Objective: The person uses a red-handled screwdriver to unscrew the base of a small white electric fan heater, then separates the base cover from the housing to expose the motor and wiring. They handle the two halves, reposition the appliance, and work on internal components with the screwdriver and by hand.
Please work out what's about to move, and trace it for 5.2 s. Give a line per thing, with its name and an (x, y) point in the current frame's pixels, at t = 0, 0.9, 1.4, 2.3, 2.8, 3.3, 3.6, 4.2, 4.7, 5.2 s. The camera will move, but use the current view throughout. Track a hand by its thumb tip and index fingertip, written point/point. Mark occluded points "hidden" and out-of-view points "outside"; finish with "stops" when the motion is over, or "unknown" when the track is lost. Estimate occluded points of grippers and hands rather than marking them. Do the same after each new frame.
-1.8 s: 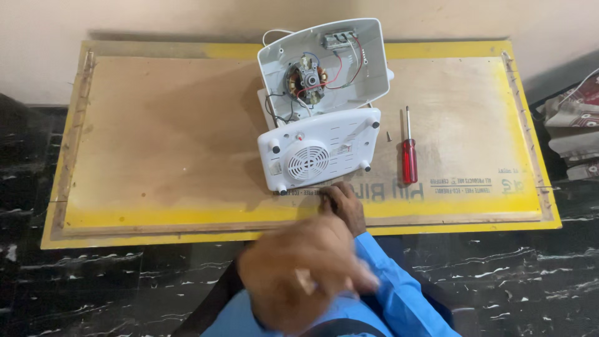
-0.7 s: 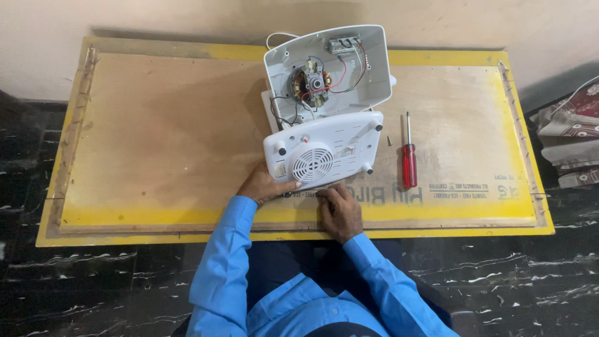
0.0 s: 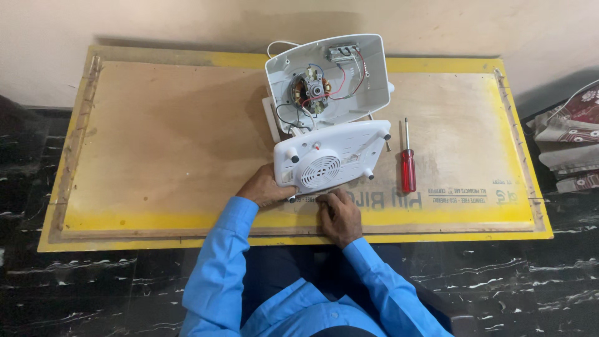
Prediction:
left hand: (294, 191)/(296, 175) (296, 192)/(296, 176) (298, 190)/(300, 173) (299, 190)/(301, 175) (301, 191)/(303, 170) (306, 191)/(306, 176) (311, 192)/(309, 174) (289, 188)/(302, 181) (306, 197)/(304, 186) (309, 195)/(307, 189)

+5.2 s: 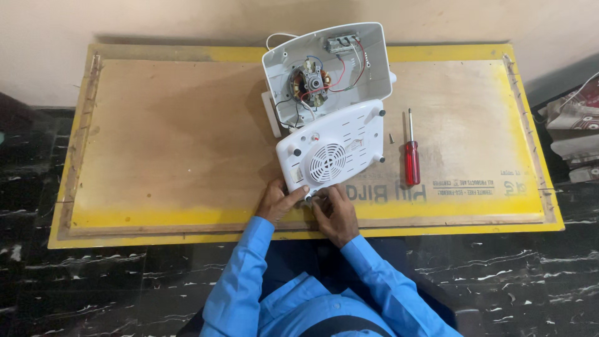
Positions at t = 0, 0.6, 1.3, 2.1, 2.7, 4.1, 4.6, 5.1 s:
white vented base cover: (330, 150) (330, 150) (331, 149) (332, 149) (331, 150) (348, 150) (346, 150) (335, 145)
left hand: (307, 189)/(305, 184) (306, 190)/(304, 186) (307, 187)/(305, 179) (307, 187)/(305, 177) (312, 186)/(308, 171) (320, 192)/(314, 182) (318, 193)/(310, 174) (317, 190)/(305, 169)
right hand: (314, 204)/(319, 194) (314, 201)/(318, 195) (316, 199)/(321, 192) (317, 200)/(319, 193) (322, 200)/(327, 186) (329, 171)/(313, 168) stops

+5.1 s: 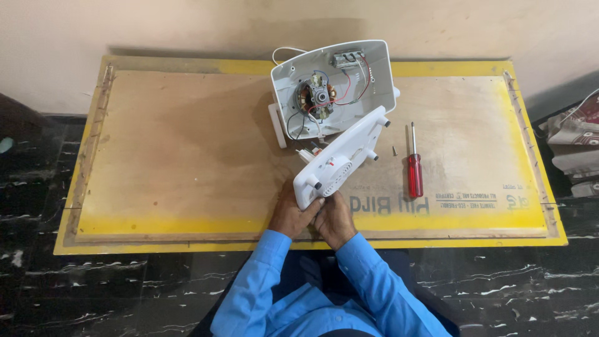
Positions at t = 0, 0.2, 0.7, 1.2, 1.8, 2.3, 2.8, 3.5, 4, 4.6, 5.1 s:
right hand: (332, 185)/(313, 179) (331, 185)/(312, 182) (332, 185)/(311, 184) (334, 187)/(312, 186) (331, 199)/(319, 204) (328, 208)/(319, 207) (314, 212)/(310, 214) (317, 209)/(313, 207) (317, 210)/(315, 207) (316, 211)/(313, 209) (318, 214)/(313, 212)

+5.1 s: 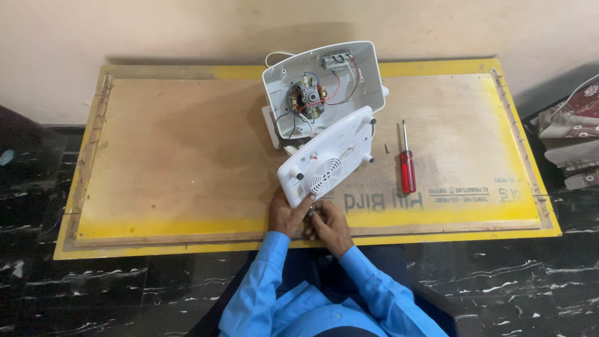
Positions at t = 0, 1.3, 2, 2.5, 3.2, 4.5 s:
left hand: (313, 196)/(304, 187) (315, 199)/(304, 185) (315, 199)/(303, 185) (312, 194)/(301, 184) (312, 194)/(306, 182) (299, 188)/(298, 181)
right hand: (311, 212)/(306, 209) (310, 214)/(305, 209) (310, 216)/(306, 209) (312, 213)/(311, 206) (322, 203)/(325, 195) (369, 177)/(385, 163)

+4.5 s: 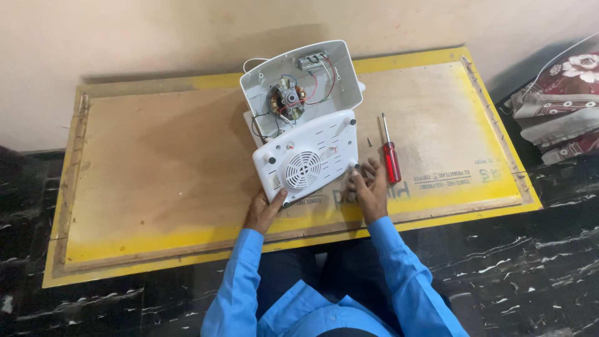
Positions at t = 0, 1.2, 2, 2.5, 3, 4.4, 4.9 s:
white vented base cover: (308, 157) (321, 157) (327, 155) (330, 160) (331, 137) (299, 123) (302, 129)
left hand: (287, 188)/(286, 183) (292, 191)/(290, 179) (278, 161)/(282, 150) (284, 167)/(284, 147) (291, 156)/(286, 147) (248, 138)/(251, 131) (253, 140)/(257, 134)
right hand: (355, 171)/(369, 156) (356, 162)/(365, 147) (354, 144)/(366, 130) (361, 142)/(369, 137) (374, 139)/(379, 125) (292, 194)/(288, 184) (328, 189)/(325, 182)

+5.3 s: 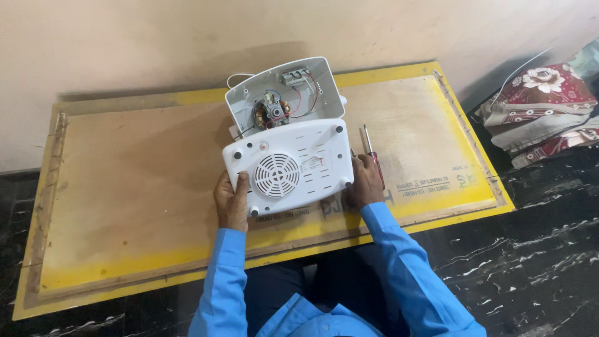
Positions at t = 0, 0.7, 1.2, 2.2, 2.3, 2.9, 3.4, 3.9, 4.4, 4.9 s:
white vented base cover: (289, 166) (294, 177) (292, 179) (294, 186) (294, 187) (294, 189) (292, 190) (292, 181) (305, 188) (310, 189)
left hand: (244, 173)/(248, 167) (242, 177)/(249, 173) (243, 180)/(249, 175) (242, 186)/(248, 181) (243, 186)/(249, 181) (244, 189)/(250, 184) (240, 189)/(249, 187) (230, 186)/(240, 179) (238, 182)/(252, 173) (246, 173)/(261, 170)
right hand: (352, 175)/(351, 162) (360, 159)/(338, 158) (354, 161)/(338, 161) (360, 151)/(338, 153) (361, 146)/(340, 152) (352, 163)/(339, 157) (340, 191)/(338, 173) (339, 190)/(340, 162) (353, 176)/(346, 167) (358, 176)/(351, 165)

